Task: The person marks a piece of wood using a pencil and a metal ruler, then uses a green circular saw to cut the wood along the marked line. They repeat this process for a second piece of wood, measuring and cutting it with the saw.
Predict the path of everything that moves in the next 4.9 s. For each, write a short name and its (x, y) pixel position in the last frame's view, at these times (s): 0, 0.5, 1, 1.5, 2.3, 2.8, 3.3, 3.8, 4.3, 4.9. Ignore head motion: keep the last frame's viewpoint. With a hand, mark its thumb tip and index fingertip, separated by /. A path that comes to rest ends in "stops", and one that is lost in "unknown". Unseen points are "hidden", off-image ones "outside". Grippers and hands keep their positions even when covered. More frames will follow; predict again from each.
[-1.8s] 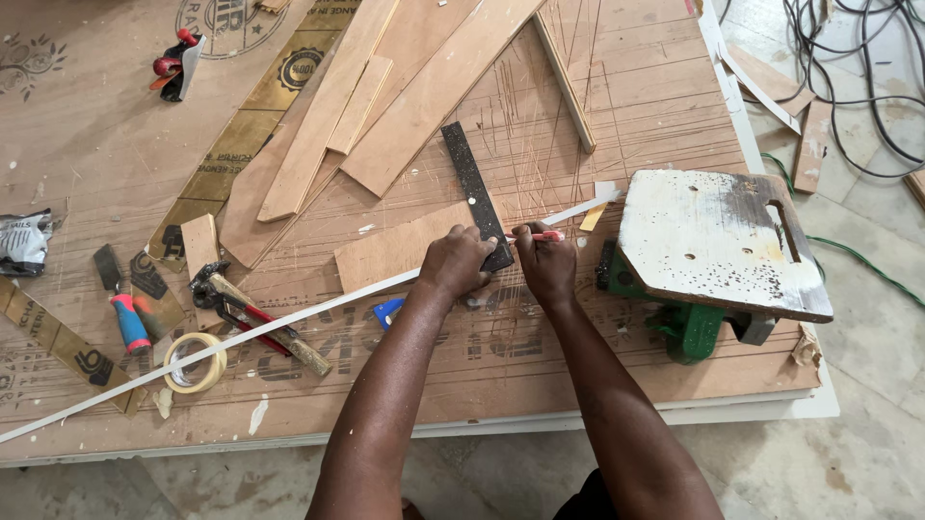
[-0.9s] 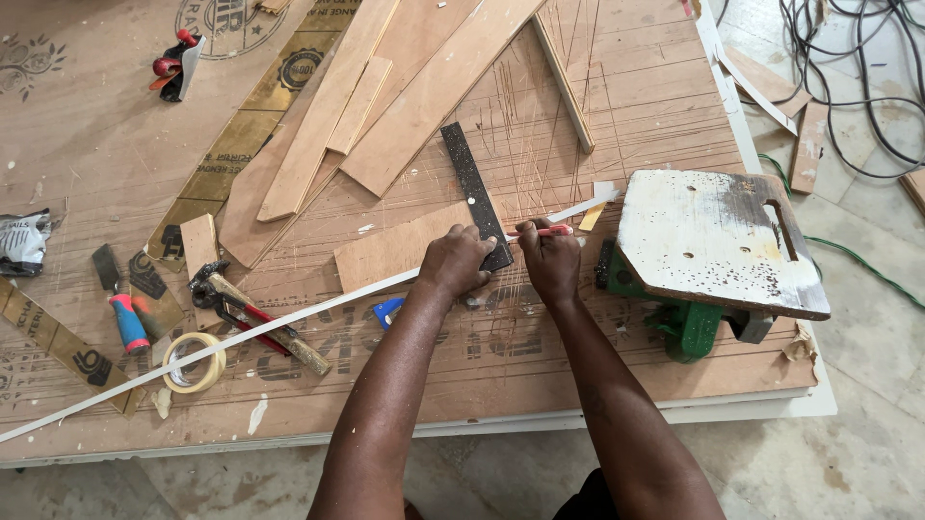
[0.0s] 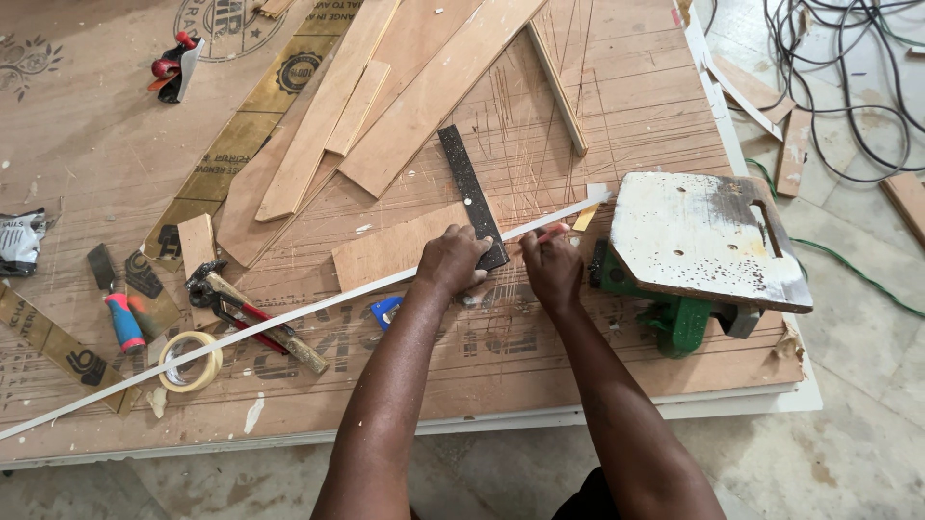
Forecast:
red pencil: (549, 234) (522, 305) (491, 305) (453, 290) (428, 283) (411, 275) (413, 273) (416, 264) (417, 260) (421, 275)
black metal try square: (471, 201) (469, 200) (446, 196) (424, 203) (333, 174) (331, 162) (331, 162) (330, 164) (323, 175) (317, 169)
long white strip: (315, 308) (303, 308) (291, 304) (291, 304) (291, 304) (291, 304) (297, 291) (311, 295) stops
left hand: (480, 279)/(487, 243) (472, 269)/(481, 238) (460, 270)/(443, 240) (422, 260)/(416, 231) (356, 240)/(340, 211) (390, 255)/(378, 241) (428, 253)/(421, 242) (356, 233)/(333, 210) (347, 230)/(336, 232) (403, 309)/(390, 278)
right hand: (530, 230)/(525, 246) (525, 290)/(520, 268) (523, 291)/(515, 267) (518, 290)/(509, 264) (516, 288)/(509, 265) (514, 285)/(507, 265) (514, 283)/(506, 264) (513, 284)/(505, 265) (513, 286)/(505, 266) (515, 284)/(512, 262)

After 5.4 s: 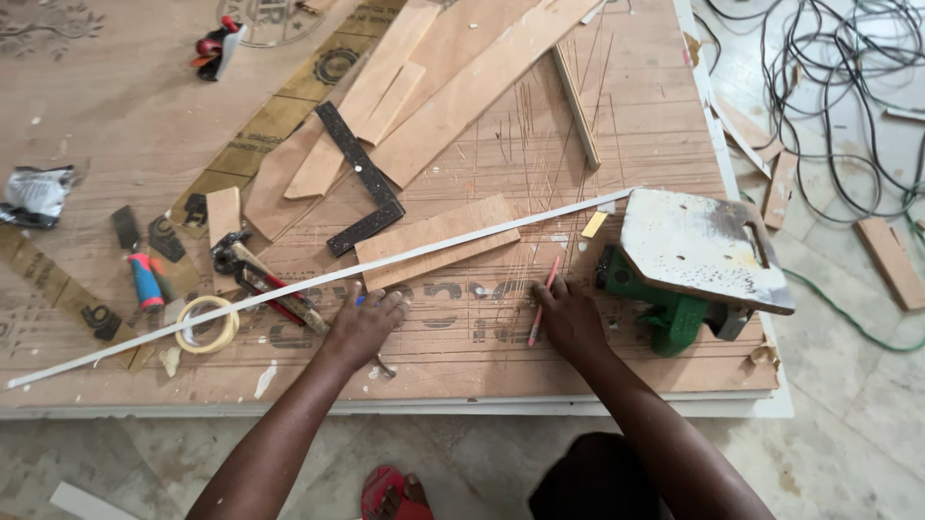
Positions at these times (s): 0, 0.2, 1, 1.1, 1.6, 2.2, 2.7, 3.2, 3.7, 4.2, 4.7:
red pencil: (543, 300) (554, 315) (553, 316) (552, 313) (530, 303) (505, 291) stops
green circular saw: (691, 269) (691, 269) (691, 269) (691, 269) (691, 269) (691, 269) (691, 269) (691, 269) (691, 269) (685, 271) (715, 301)
short rectangular plywood block: (437, 241) (437, 241) (452, 243) (452, 239) (420, 212) stops
long white strip: (325, 277) (325, 277) (325, 277) (325, 277) (299, 257) (312, 273) (300, 275) (346, 258) (346, 258) (346, 258) (359, 254)
left hand: (384, 318)/(402, 300) (365, 321)/(375, 296) (440, 290)/(435, 223) (436, 284)/(433, 220) (500, 239)/(500, 197) (441, 255)/(443, 248) (420, 257)/(422, 247) (290, 249)/(285, 240) (359, 243)/(352, 226) (480, 242)/(478, 220) (438, 272)/(443, 266)
right hand: (547, 307)/(537, 282) (552, 331)/(544, 293) (555, 331)/(543, 290) (555, 335)/(548, 302) (547, 320)/(536, 290) (545, 319)/(537, 294) (533, 332)/(525, 274) (645, 361)/(655, 356) (708, 335)/(689, 352) (681, 330)/(654, 327) (738, 362)/(708, 369)

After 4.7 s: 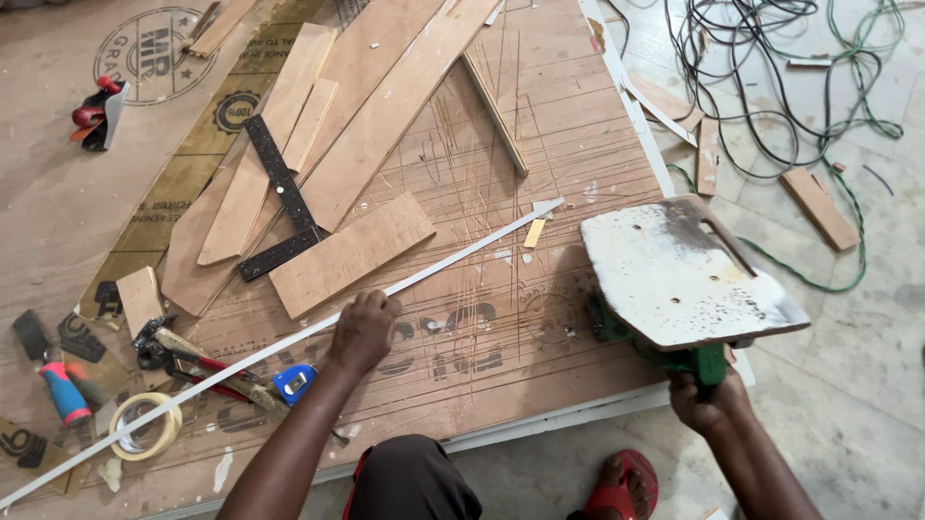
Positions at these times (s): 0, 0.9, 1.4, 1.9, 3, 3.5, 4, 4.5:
green circular saw: (682, 292) (691, 282) (726, 328) (725, 324) (720, 303) (706, 288) (637, 327) (600, 323)
short rectangular plywood block: (351, 254) (351, 254) (351, 254) (351, 254) (473, 299) (495, 312) (488, 322) (476, 320)
long white strip: (292, 341) (322, 339) (373, 316) (366, 320) (301, 356) stops
left hand: (392, 318)/(397, 309) (478, 281)/(473, 271) (607, 228)/(607, 210) (601, 226)/(600, 210) (505, 292)/(456, 252) (501, 305)/(455, 268) (494, 314)/(464, 280) (487, 316)/(459, 279)
right hand: (714, 340)/(687, 352) (720, 338)/(703, 339) (736, 396)/(712, 395) (739, 394)/(716, 390) (751, 359)/(738, 355) (760, 355)/(748, 347) (692, 331)/(710, 306) (619, 336)/(637, 313)

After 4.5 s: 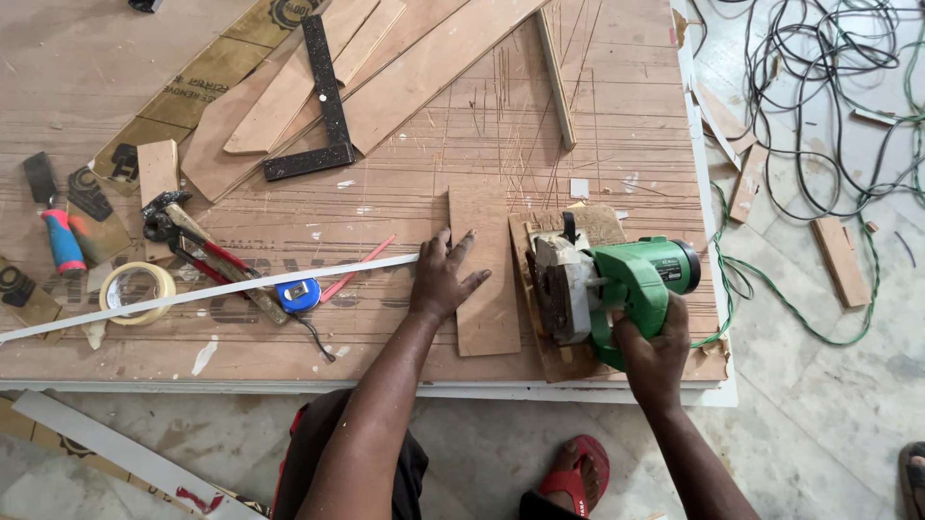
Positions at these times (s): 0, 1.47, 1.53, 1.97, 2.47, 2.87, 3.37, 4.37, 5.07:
green circular saw: (604, 295) (691, 338) (691, 336) (708, 329) (714, 305) (695, 302) (647, 289) (600, 249) (595, 240)
short rectangular plywood block: (483, 269) (545, 256) (545, 256) (545, 256) (545, 256) (545, 256) (502, 279) (489, 246) (485, 234)
long white strip: (282, 279) (282, 279) (282, 279) (282, 279) (575, 222) (375, 264) (309, 264) (295, 262) (284, 268)
small yellow laminate scrap: hidden (562, 222) (566, 221) (624, 37) stops
left hand: (490, 274)/(471, 232) (586, 215)/(579, 203) (591, 201)/(584, 191) (510, 198)/(511, 172) (483, 253)/(482, 240) (486, 250)/(485, 246) (497, 284)/(490, 232) (515, 274)/(494, 214) (498, 272)/(491, 196)
right hand: (619, 312)/(642, 294) (704, 371)/(728, 349) (703, 369)/(725, 349) (724, 343)/(728, 336) (731, 301)/(728, 295) (721, 281)/(723, 281) (661, 279)/(663, 277) (615, 270)/(617, 259) (600, 271)/(602, 254)

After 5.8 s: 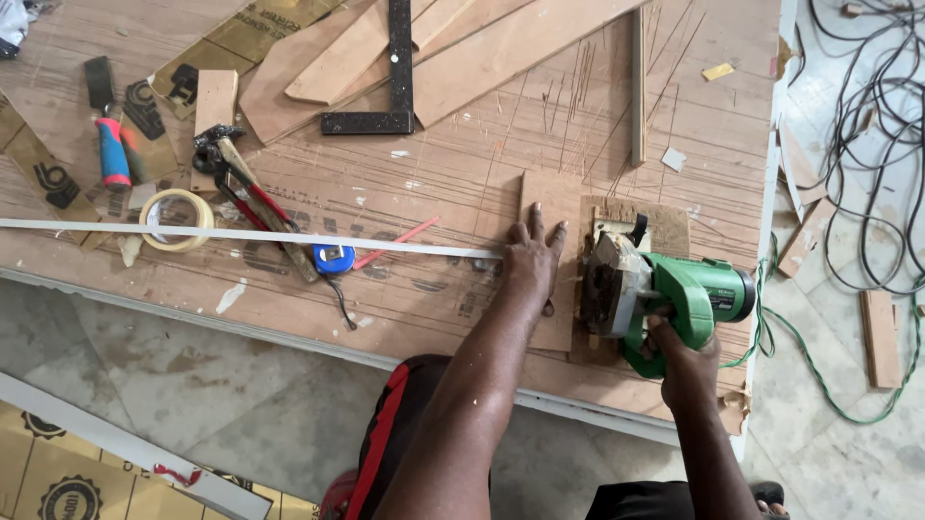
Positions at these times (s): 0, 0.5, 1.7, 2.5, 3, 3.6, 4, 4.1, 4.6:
green circular saw: (656, 293) (659, 290) (654, 277) (650, 282) (649, 281) (649, 277) (649, 273) stops
right hand: (657, 319)/(664, 309) (661, 328)/(666, 309) (658, 318)/(663, 301) (652, 322)/(662, 313) (654, 315)/(661, 308) (656, 309)/(663, 304) (657, 305)/(663, 300) stops

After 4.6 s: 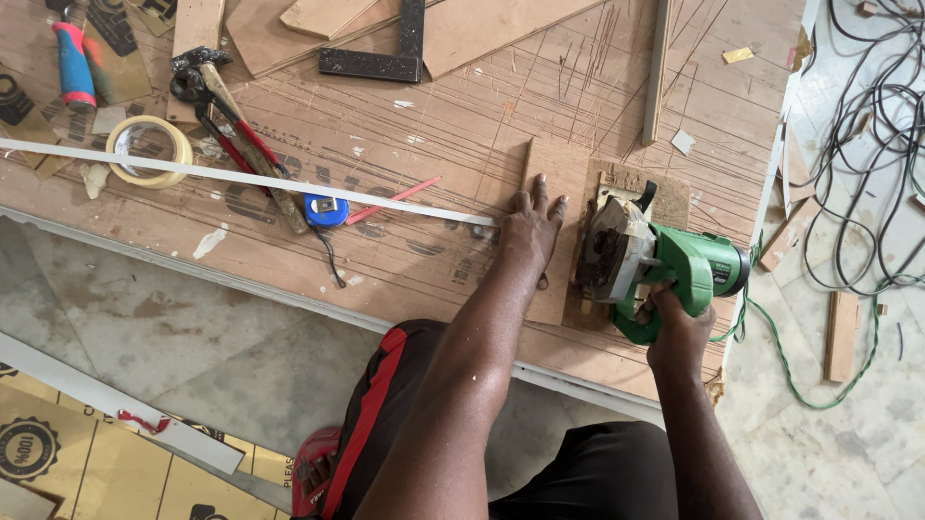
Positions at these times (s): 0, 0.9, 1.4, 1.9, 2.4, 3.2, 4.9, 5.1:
green circular saw: (650, 257) (768, 281) (750, 352) (771, 380) (772, 388) (722, 321) stops
short rectangular plywood block: (551, 230) (554, 242) (572, 250) (581, 257) stops
long white strip: (289, 185) (308, 195) (327, 197) (259, 181) stops
short white strip piece: hidden (623, 251) (623, 251) (623, 251) (631, 262) (510, 173) (425, 257) (462, 281)
left hand: (533, 291)/(565, 193) (522, 267)/(564, 193) (536, 289)/(561, 190) (535, 284)/(562, 191) (601, 226)/(596, 223) (447, 171)/(456, 167) (348, 254)/(354, 247) (396, 265)/(406, 263)
right hand: (658, 289)/(662, 284) (848, 308)/(833, 298) (747, 424)/(750, 423) (743, 413)/(742, 404) (742, 429)/(742, 413) (702, 365)/(700, 354) (507, 258)/(507, 253) (520, 291)/(515, 293)

